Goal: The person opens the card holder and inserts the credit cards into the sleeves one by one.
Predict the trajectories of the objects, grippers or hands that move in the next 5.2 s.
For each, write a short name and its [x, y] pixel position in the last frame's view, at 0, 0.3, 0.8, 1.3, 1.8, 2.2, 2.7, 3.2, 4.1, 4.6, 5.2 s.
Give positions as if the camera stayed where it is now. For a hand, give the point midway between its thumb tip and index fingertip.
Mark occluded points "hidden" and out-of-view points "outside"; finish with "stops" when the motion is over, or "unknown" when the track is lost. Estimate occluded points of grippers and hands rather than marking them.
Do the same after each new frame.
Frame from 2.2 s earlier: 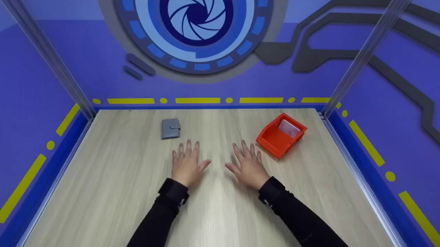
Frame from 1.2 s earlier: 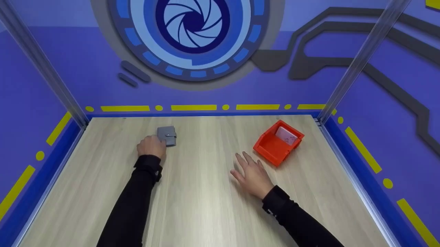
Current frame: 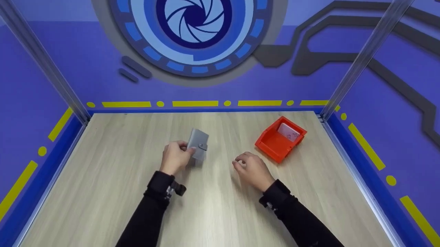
gray card holder: [198, 143] [214, 148] [224, 149] [225, 150] [224, 156] [224, 159] [226, 158] [225, 161] [229, 164] [228, 167] [227, 169]
left hand: [195, 149] [211, 158] [224, 161] [227, 163] [228, 168] [225, 169] [224, 167] [221, 167] [224, 162] [230, 167] [230, 168]
right hand: [236, 164] [232, 163] [231, 160] [233, 158] [233, 163] [237, 163] [239, 155] [237, 159] [239, 162] [235, 167] [234, 168]

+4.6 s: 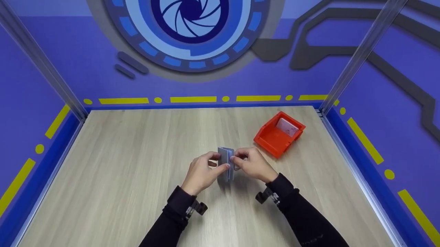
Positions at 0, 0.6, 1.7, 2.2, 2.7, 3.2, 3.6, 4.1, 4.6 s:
gray card holder: [225, 163] [225, 165] [226, 166] [222, 165] [221, 172] [221, 174] stops
left hand: [228, 163] [228, 164] [226, 165] [213, 161] [208, 165] [206, 167] [207, 168] [204, 175] [204, 176]
right hand: [233, 162] [232, 164] [234, 165] [238, 163] [242, 169] [239, 165] [238, 164] [238, 167] [237, 170]

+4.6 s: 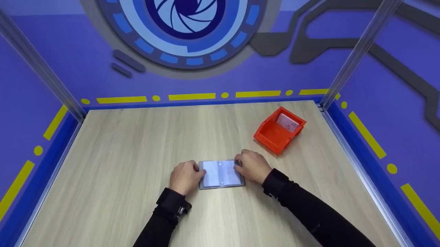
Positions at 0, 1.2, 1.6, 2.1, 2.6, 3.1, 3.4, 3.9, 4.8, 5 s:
left hand: [204, 174] [206, 175] [208, 175] [208, 175] [208, 175] [211, 179] stops
right hand: [238, 167] [238, 166] [238, 164] [226, 164] [223, 167] [232, 167] [237, 170] [252, 141] [299, 122] [301, 122]

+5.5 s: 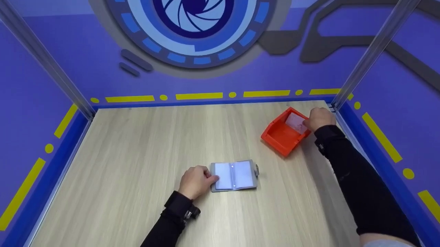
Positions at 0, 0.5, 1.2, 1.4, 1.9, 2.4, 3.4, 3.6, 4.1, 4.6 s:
pink credit card: [296, 123] [297, 120] [268, 129] [254, 147] [241, 171] [238, 173] [231, 174] [229, 174] stops
right hand: [310, 125] [310, 119] [277, 142] [264, 159] [252, 179] [249, 181] [242, 182] [241, 183] [238, 184] [238, 180]

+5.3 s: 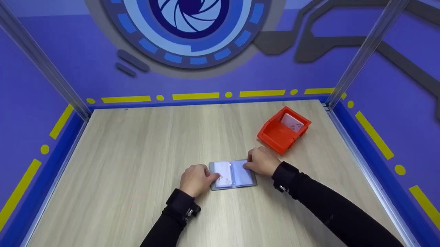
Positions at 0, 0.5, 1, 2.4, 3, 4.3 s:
right hand: [248, 167] [247, 166] [246, 163] [226, 164] [224, 164] [293, 123]

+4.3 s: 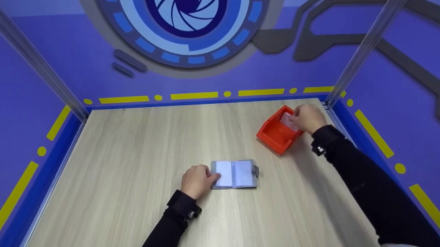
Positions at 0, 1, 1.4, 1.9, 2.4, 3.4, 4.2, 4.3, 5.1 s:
pink credit card: [290, 121] [292, 121] [294, 119] [286, 117] [243, 148] [237, 168] [229, 171] stops
right hand: [293, 122] [306, 124] [308, 119] [292, 119] [258, 158] [250, 176] [243, 182] [242, 183] [239, 180]

